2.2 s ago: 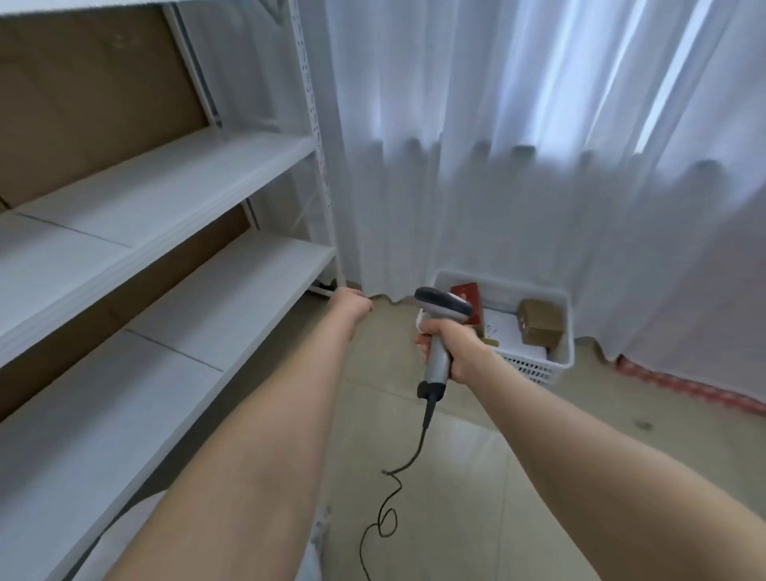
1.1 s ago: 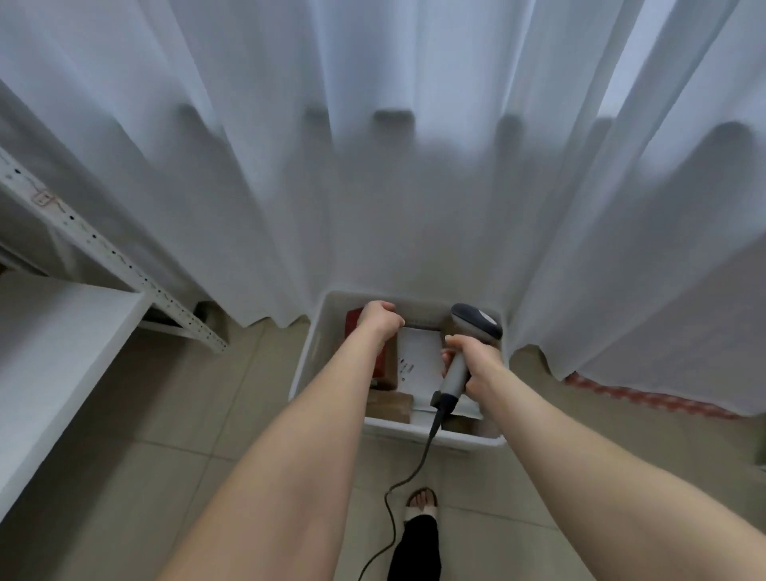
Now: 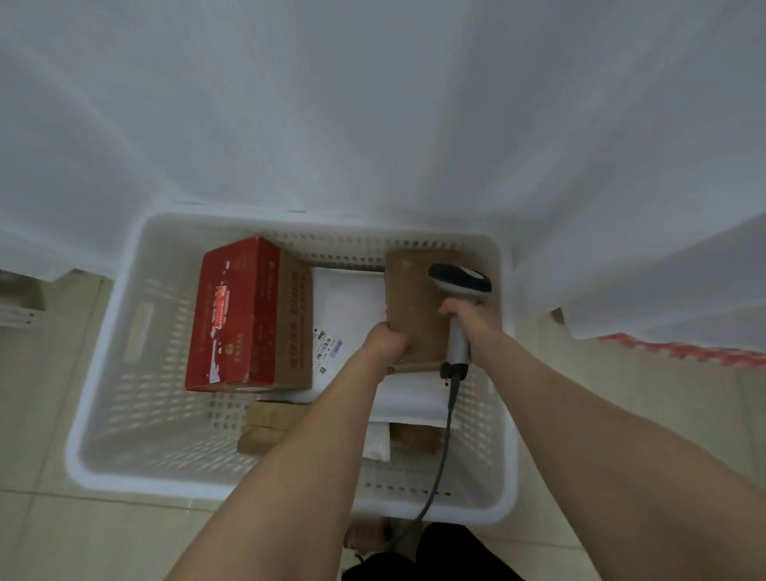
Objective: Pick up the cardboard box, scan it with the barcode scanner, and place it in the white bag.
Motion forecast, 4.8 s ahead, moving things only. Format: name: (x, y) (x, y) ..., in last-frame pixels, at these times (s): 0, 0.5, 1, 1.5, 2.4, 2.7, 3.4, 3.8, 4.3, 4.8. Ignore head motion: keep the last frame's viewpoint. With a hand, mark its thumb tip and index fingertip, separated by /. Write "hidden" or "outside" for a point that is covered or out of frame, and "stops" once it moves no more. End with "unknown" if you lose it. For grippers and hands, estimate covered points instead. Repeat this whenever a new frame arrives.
gray corded barcode scanner: (460, 309) (407, 295) hidden hidden hidden hidden hidden hidden hidden hidden
plain brown cardboard box: (421, 308) (338, 288) hidden hidden hidden hidden hidden hidden hidden hidden
left hand: (411, 339)/(398, 331) (282, 267)/(277, 244) unknown
right hand: (435, 312)/(447, 310) (359, 294)/(380, 291) unknown

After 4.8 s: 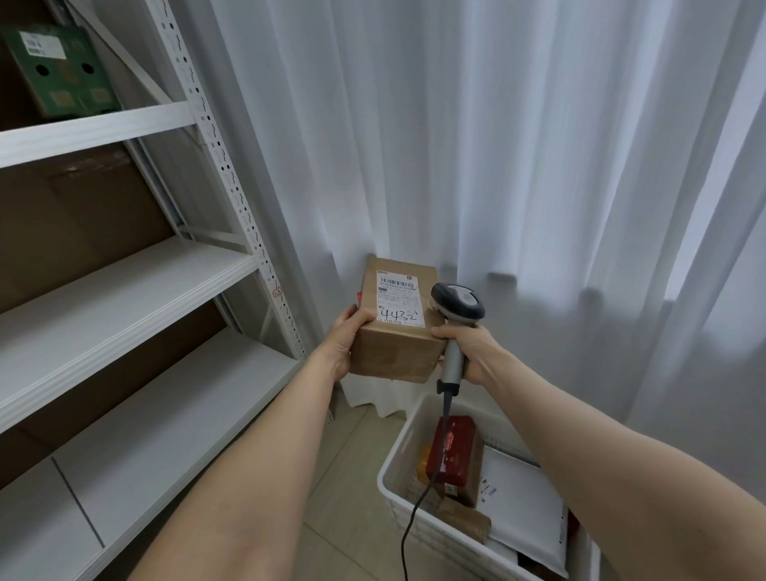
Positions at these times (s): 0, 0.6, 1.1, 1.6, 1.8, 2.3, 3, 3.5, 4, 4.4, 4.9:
gray corded barcode scanner: (455, 332) (442, 340) (425, 343) (412, 344) (406, 344) (389, 357) (202, 555) outside outside outside outside
plain brown cardboard box: (399, 319) (381, 335) (378, 343) (370, 349) (364, 350) (341, 361) (137, 538) outside outside outside outside
left hand: (379, 311)/(376, 311) (376, 351)/(357, 326) (361, 362)/(348, 335) (349, 367)/(342, 341) (343, 368)/(336, 342) (317, 364)/(316, 358) outside/(73, 560) outside outside outside outside
right hand: (428, 336)/(436, 327) (421, 337)/(423, 337) (401, 342)/(400, 345) (391, 344)/(388, 345) (386, 343)/(384, 345) (365, 355)/(374, 355) outside/(191, 548) outside outside outside outside

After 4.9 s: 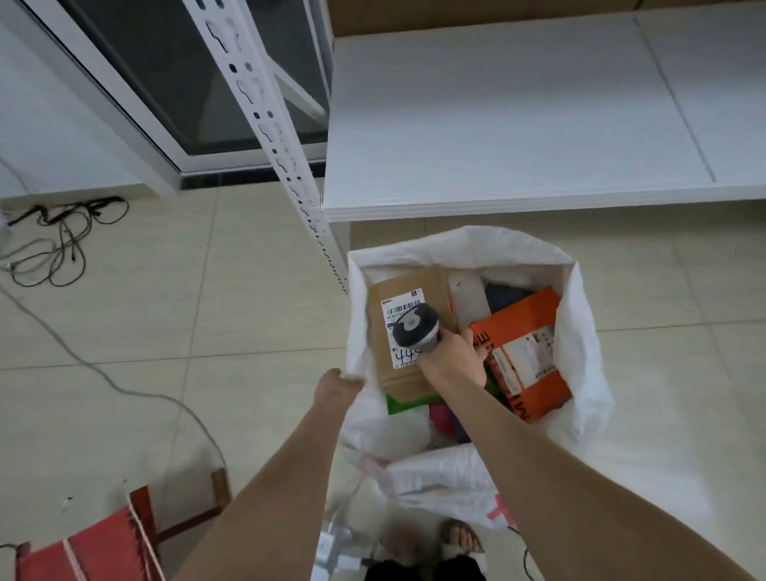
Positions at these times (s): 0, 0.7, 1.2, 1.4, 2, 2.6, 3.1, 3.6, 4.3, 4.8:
gray corded barcode scanner: (423, 339) (414, 340) (495, 351) (587, 338) hidden hidden hidden outside outside outside
white woven bag: (473, 365) (474, 343) (456, 349) (450, 354) (450, 354) (450, 354) hidden hidden hidden hidden
left hand: (367, 381)/(351, 378) (338, 317)/(341, 316) (382, 313)/(352, 305) (447, 275)/(425, 258) unknown
right hand: (431, 348)/(434, 329) (405, 357)/(411, 357) (474, 362)/(483, 361) (540, 345)/(565, 351) unknown

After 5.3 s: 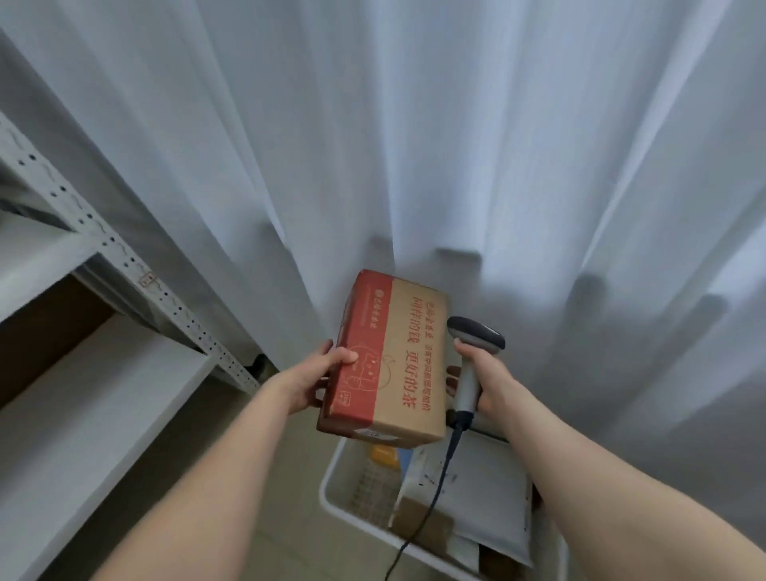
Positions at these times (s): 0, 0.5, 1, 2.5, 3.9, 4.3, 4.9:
gray corded barcode scanner: (470, 363) (492, 336) (467, 313) (453, 336) (383, 344) (327, 362) (304, 378)
red and brown printed cardboard box: (387, 358) (383, 347) (337, 352) (330, 320) (286, 348) (268, 346) (259, 349)
left hand: (361, 356)/(346, 350) (362, 327)/(331, 320) (265, 289)/(297, 292) (271, 303)/(290, 317) (259, 363)/(239, 327) (231, 358)/(219, 331) (225, 357)/(218, 335)
right hand: (447, 343)/(453, 355) (456, 343)/(457, 319) (420, 295)/(414, 306) (406, 313)/(406, 312) (345, 335)/(343, 337) (283, 358)/(286, 358) (259, 371)/(255, 377)

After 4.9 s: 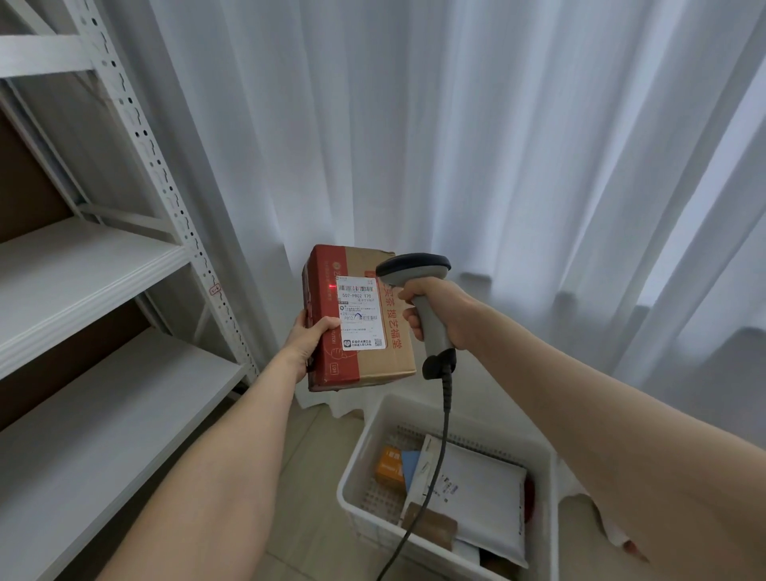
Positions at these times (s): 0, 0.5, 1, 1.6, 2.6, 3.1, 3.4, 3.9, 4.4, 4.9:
gray corded barcode scanner: (425, 305) (420, 304) (410, 303) (408, 304) (388, 305) (369, 318) (352, 354) (151, 560) outside outside
red and brown printed cardboard box: (357, 317) (344, 325) (337, 322) (331, 324) (308, 328) (292, 342) (251, 416) outside hidden hidden
left hand: (339, 318)/(323, 310) (333, 322)/(318, 315) (328, 320)/(314, 315) (324, 320)/(312, 317) (314, 322)/(303, 318) (299, 329)/(289, 330) (244, 369)/(239, 380) outside unknown
right hand: (400, 302)/(397, 305) (394, 300)/(392, 304) (385, 300)/(381, 304) (383, 301)/(379, 304) (363, 302)/(361, 306) (340, 315)/(345, 318) (326, 356)/(337, 345) outside/(118, 566) unknown

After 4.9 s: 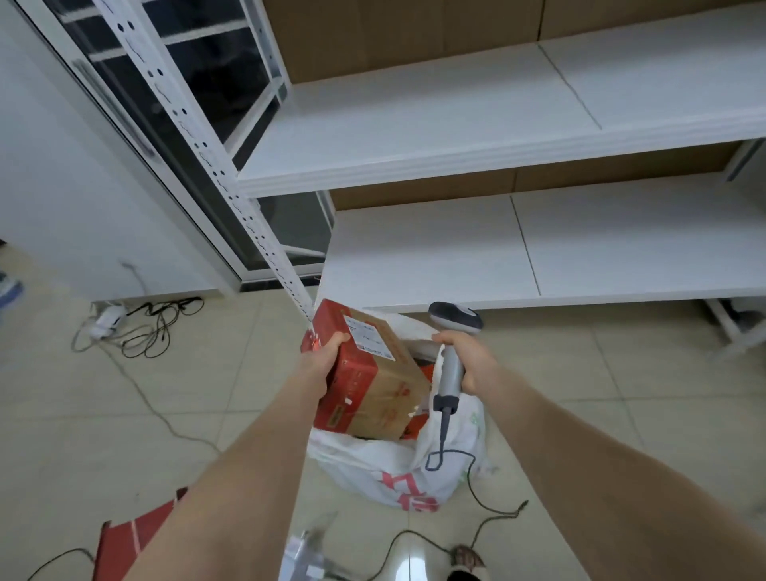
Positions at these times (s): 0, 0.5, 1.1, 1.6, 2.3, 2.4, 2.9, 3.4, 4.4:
gray corded barcode scanner: (452, 347) (404, 352) (374, 366) (404, 372) (453, 379) (459, 367) (449, 339) (436, 356) (440, 371)
red and brown printed cardboard box: (369, 370) (372, 364) (379, 358) (388, 360) (425, 347) stops
white woven bag: (401, 419) (401, 419) (387, 390) (395, 389) (395, 386) (392, 371) (380, 356) (380, 366) (393, 376)
left hand: (353, 333)/(330, 346) (358, 334)/(358, 352) (322, 351)/(297, 334) (324, 342)/(324, 349) (340, 327)/(335, 337) (326, 304)/(327, 314) (303, 271)/(311, 280) (310, 294)/(302, 290) (338, 316)/(344, 301)
right hand: (428, 341)/(434, 347) (385, 348)/(393, 351) (363, 372)/(372, 365) (393, 377)/(400, 374) (443, 377)/(445, 374) (451, 364)/(450, 358) (439, 340)/(437, 341) (423, 346)/(428, 357) (423, 367)/(439, 372)

